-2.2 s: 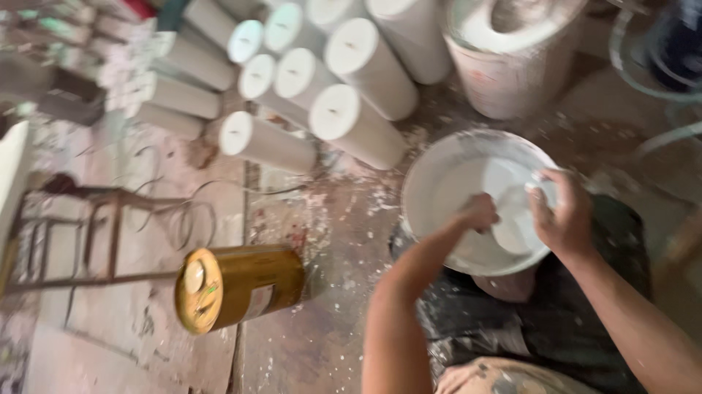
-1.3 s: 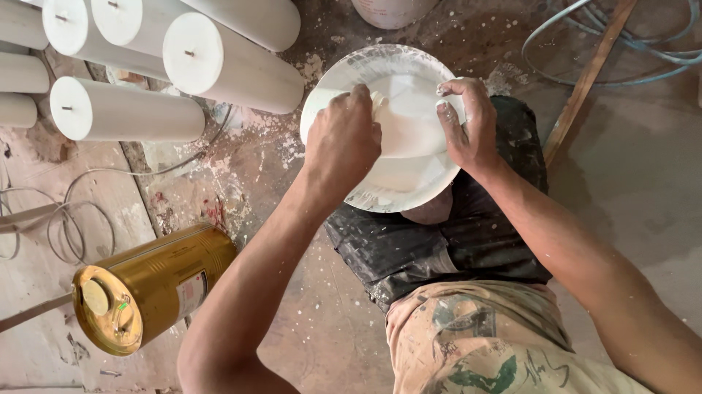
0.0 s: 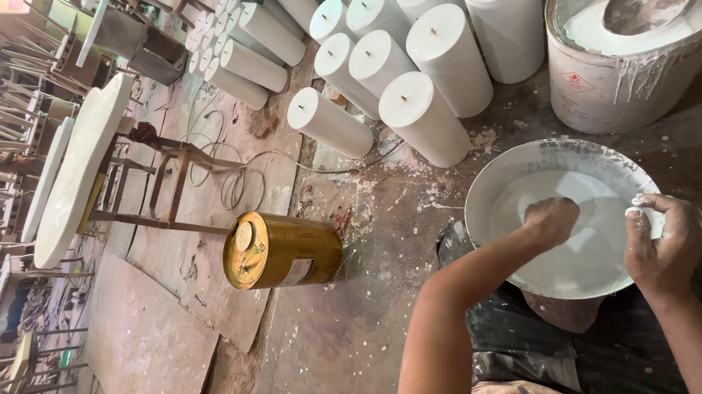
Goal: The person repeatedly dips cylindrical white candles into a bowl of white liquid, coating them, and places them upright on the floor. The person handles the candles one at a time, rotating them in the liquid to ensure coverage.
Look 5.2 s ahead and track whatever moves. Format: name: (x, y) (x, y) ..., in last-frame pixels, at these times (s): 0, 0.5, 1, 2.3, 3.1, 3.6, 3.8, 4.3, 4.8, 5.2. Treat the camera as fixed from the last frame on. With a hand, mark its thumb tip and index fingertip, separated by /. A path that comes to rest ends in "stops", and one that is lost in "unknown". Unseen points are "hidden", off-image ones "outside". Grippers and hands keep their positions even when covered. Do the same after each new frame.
white plastic mug: (562, 232) (566, 260) (585, 254) (512, 181) (538, 211) (562, 229) (568, 238) (609, 256) (616, 240) (574, 228)
open bucket of white paint: (564, 219) (560, 221) (558, 220) (564, 218) (564, 220) (564, 221) (565, 221) (570, 218) stops
left hand: (563, 221)/(566, 217) (574, 235)/(577, 233) (579, 247)/(571, 237) (537, 201)/(540, 181) (558, 244)/(575, 223) (573, 221)/(575, 210) (580, 229)/(583, 221) (594, 255)/(598, 243) (600, 226)/(594, 214) (554, 211)/(555, 198)
right hand: (634, 215)/(647, 211) (632, 214)/(646, 211) (629, 213)/(640, 206) (662, 220)/(654, 208) (650, 223)/(649, 211) (646, 216)/(651, 204) (647, 216)/(654, 205) (656, 210)/(662, 201) (656, 202)/(666, 194) (665, 212)/(669, 200)

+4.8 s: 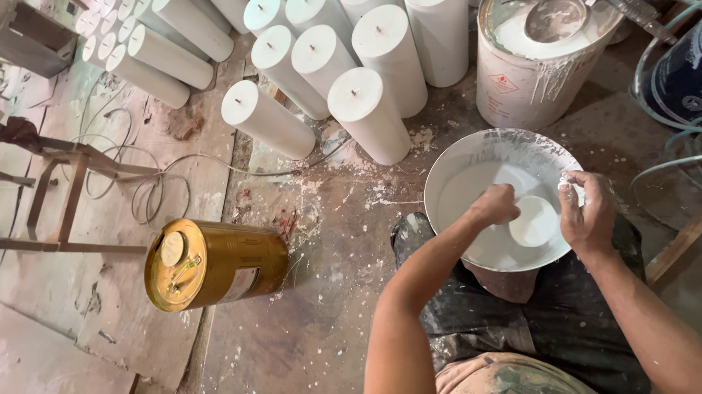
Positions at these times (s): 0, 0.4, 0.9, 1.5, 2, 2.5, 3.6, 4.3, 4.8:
white plastic mug: (532, 221) (503, 212) (491, 177) (494, 164) (476, 197) (456, 199) (505, 227) (487, 166) (499, 176)
left hand: (519, 210)/(513, 201) (485, 198)/(485, 187) (494, 183)/(496, 165) (494, 206)/(519, 181) (489, 218)/(493, 208) (477, 206)/(478, 197) (487, 216)/(488, 206) (489, 202)/(507, 186) (500, 234)/(523, 211)
right hand: (563, 185)/(568, 179) (572, 192)/(572, 183) (576, 197)/(570, 186) (586, 206)/(566, 192) (579, 204)/(565, 193) (567, 207)/(560, 198) (573, 202)/(565, 193) stops

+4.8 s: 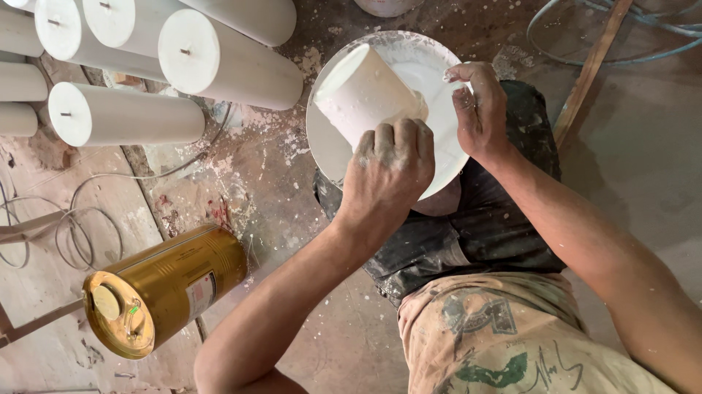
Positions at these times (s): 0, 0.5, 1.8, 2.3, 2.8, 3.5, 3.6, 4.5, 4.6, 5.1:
white plastic mug: (367, 96) (380, 126) (412, 152) (409, 153) (407, 160) (408, 145) (408, 145) (408, 145) (408, 145) hidden
open bucket of white paint: (389, 118) (389, 117) (401, 109) (399, 110) (395, 112) (402, 125) (405, 127) (404, 125) (380, 115) (380, 115)
left hand: (395, 158)/(407, 125) (407, 126)/(402, 118) (399, 155)/(398, 138) (395, 155)/(390, 140) (398, 146)/(384, 125) (355, 153)/(305, 142) (356, 154)/(306, 144) (358, 161)/(320, 133) (357, 178)/(316, 146) (342, 296)/(302, 282)
right hand: (460, 90)/(452, 78) (453, 76)/(448, 64) (457, 71)/(460, 62) (450, 72)/(455, 62) (449, 73)/(452, 62) (458, 87)/(491, 44) (458, 91)/(489, 49) (437, 112)/(486, 35) (456, 110)/(520, 22) (546, 208)/(584, 154)

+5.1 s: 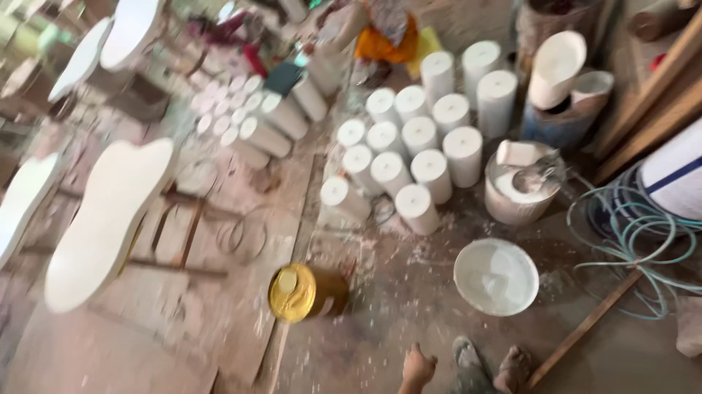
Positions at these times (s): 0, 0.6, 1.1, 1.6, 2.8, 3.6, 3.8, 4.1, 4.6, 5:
left hand: (439, 354)/(413, 337) (377, 361)/(359, 355) (331, 319)/(321, 321) (353, 321)/(346, 317) (333, 329)/(325, 328) (326, 332)/(320, 331) (330, 330)/(324, 329) (339, 328)/(333, 326) (338, 269)/(339, 253) (333, 179)/(342, 150)
right hand: (564, 363)/(592, 350) (499, 295)/(522, 281) (439, 327)/(459, 315) (448, 321)/(470, 313) (384, 133)/(384, 128) unknown

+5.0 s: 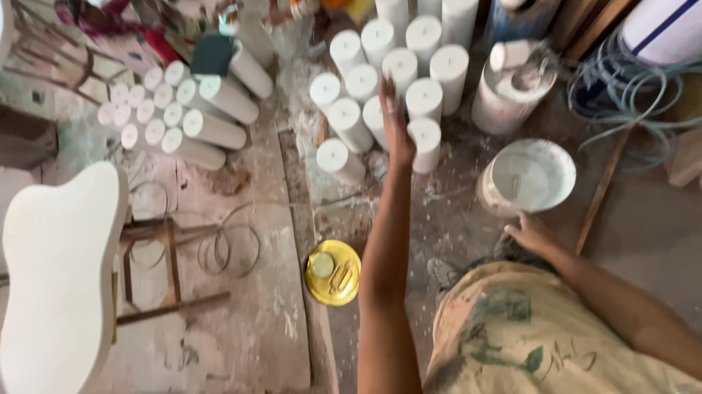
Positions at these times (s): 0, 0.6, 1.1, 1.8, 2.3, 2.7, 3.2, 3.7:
white cylindrical candle: (424, 144) (424, 144) (424, 144) (424, 144) (424, 144) (424, 144) (427, 155) (431, 160)
left hand: (389, 107)/(379, 75) (425, 320)/(413, 326) (407, 245)/(395, 247) (409, 287)/(401, 293) (383, 242)/(378, 246) (386, 257)/(382, 262) (382, 287)/(383, 295) (389, 226)/(399, 234)
right hand: (492, 220)/(505, 191) (494, 230)/(509, 217) (448, 223)/(455, 206) (516, 233)/(533, 225) (438, 165)/(452, 169) (431, 163)/(443, 165) (433, 161)/(442, 168) (451, 171)/(462, 179)

